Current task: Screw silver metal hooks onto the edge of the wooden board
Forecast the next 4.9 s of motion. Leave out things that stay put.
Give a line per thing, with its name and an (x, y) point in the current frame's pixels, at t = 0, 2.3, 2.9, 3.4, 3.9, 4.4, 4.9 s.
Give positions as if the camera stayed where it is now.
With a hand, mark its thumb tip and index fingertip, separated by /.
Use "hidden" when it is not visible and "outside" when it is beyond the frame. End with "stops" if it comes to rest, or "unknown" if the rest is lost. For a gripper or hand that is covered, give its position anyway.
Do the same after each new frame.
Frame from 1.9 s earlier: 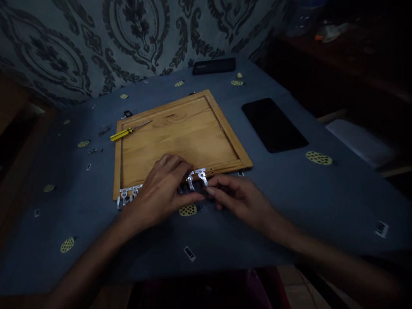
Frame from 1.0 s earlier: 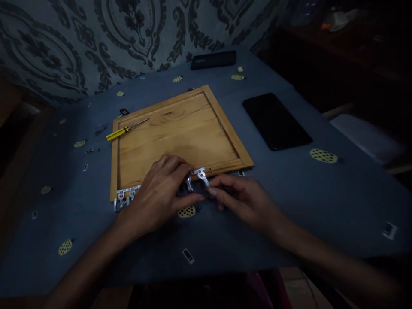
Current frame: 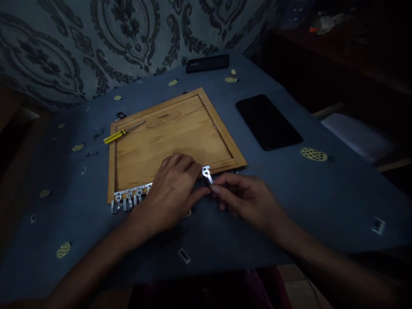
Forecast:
silver metal hook: (208, 175) hidden (129, 155) (111, 155) (99, 155) stops
silver metal hook: (99, 133) hidden hidden (86, 164) (105, 180) (152, 178) (198, 182)
left hand: (207, 187)/(203, 173) (100, 127)/(98, 125) unknown

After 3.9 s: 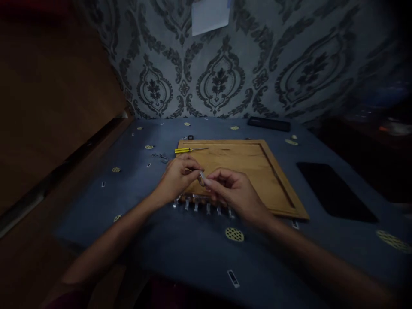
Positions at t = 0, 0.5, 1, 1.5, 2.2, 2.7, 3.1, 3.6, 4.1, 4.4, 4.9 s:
silver metal hook: (202, 179) (259, 193) (289, 213) (281, 207) (280, 204) (280, 203) (276, 205) (283, 206) (286, 205) (280, 206) (279, 205)
left hand: (200, 171)/(205, 173) (231, 185)/(245, 181) (248, 221)/(253, 202) (252, 227)/(249, 206) (255, 227)/(251, 208) (257, 224)/(251, 209) (256, 220)/(255, 207) (259, 221)/(256, 205) (262, 222)/(258, 205) stops
right hand: (201, 178)/(207, 183) (243, 204)/(242, 210) (270, 222)/(272, 231) (260, 216)/(265, 229) (258, 214)/(265, 227) (257, 213)/(264, 226) (281, 217)/(266, 214) (281, 224)/(261, 208) (288, 225)/(259, 210) (279, 229)/(255, 211) (274, 228)/(252, 210)

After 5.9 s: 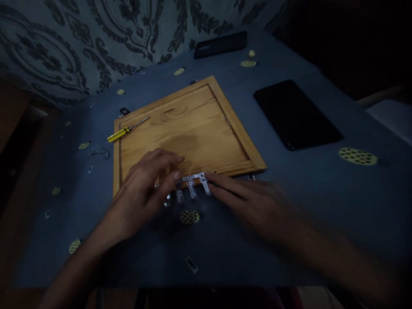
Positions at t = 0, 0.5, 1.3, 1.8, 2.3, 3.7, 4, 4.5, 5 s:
left hand: (179, 173)/(185, 160) (205, 200)/(197, 179) (206, 199)/(198, 180) (207, 199)/(200, 180) (207, 194)/(201, 181) (209, 195)/(204, 174) stops
right hand: (232, 190)/(201, 185) (215, 198)/(203, 188) (217, 193)/(199, 188) (216, 194)/(200, 187) (213, 193)/(200, 189) (226, 193)/(205, 182) stops

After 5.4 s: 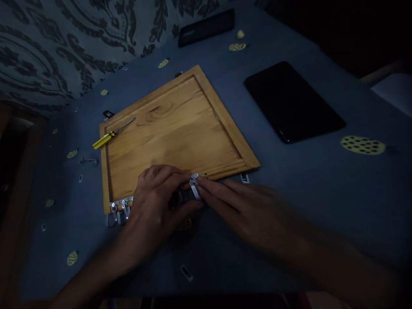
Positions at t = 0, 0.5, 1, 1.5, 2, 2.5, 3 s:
left hand: (201, 199)/(196, 180) (202, 198)/(196, 179) (201, 198)/(195, 180) (201, 198)/(194, 179) (166, 172)/(175, 168) (170, 179)/(179, 183) (173, 180)/(183, 183)
right hand: (217, 197)/(192, 185) (222, 195)/(194, 183) (223, 196)/(192, 185) (218, 197)/(191, 184) (221, 200)/(191, 189) (204, 199)/(192, 191) (202, 199)/(193, 193)

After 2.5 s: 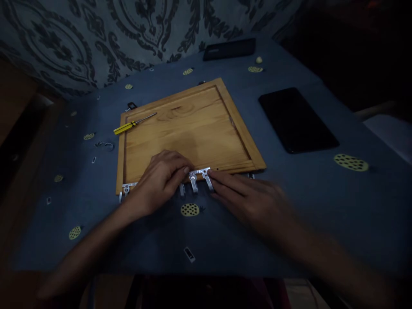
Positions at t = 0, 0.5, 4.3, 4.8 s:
left hand: (190, 166)/(195, 173) (191, 168)/(198, 173) (102, 140)/(99, 136) (93, 136)/(93, 133)

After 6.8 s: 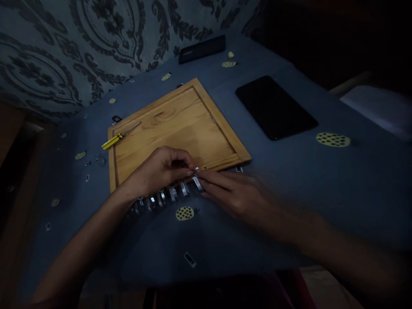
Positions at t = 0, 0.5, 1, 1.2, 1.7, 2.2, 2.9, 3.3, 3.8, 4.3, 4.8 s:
left hand: (196, 172)/(194, 175) (194, 171)/(194, 173) (207, 196)/(189, 174) (207, 193)/(189, 174) (206, 194)/(189, 177) (204, 192)/(188, 181) (203, 190)/(189, 178) (202, 191)/(188, 181) (203, 192)/(189, 179) (203, 192)/(188, 180) (206, 193)/(191, 168)
right hand: (206, 189)/(196, 186) (205, 189)/(195, 186) (204, 190)/(193, 185) (203, 189)/(192, 185) (207, 188)/(192, 185) (219, 185)/(190, 184) (189, 171)/(185, 174) (190, 171)/(186, 176) (191, 171)/(190, 175) (190, 168)/(193, 172) (169, 152)/(172, 158)

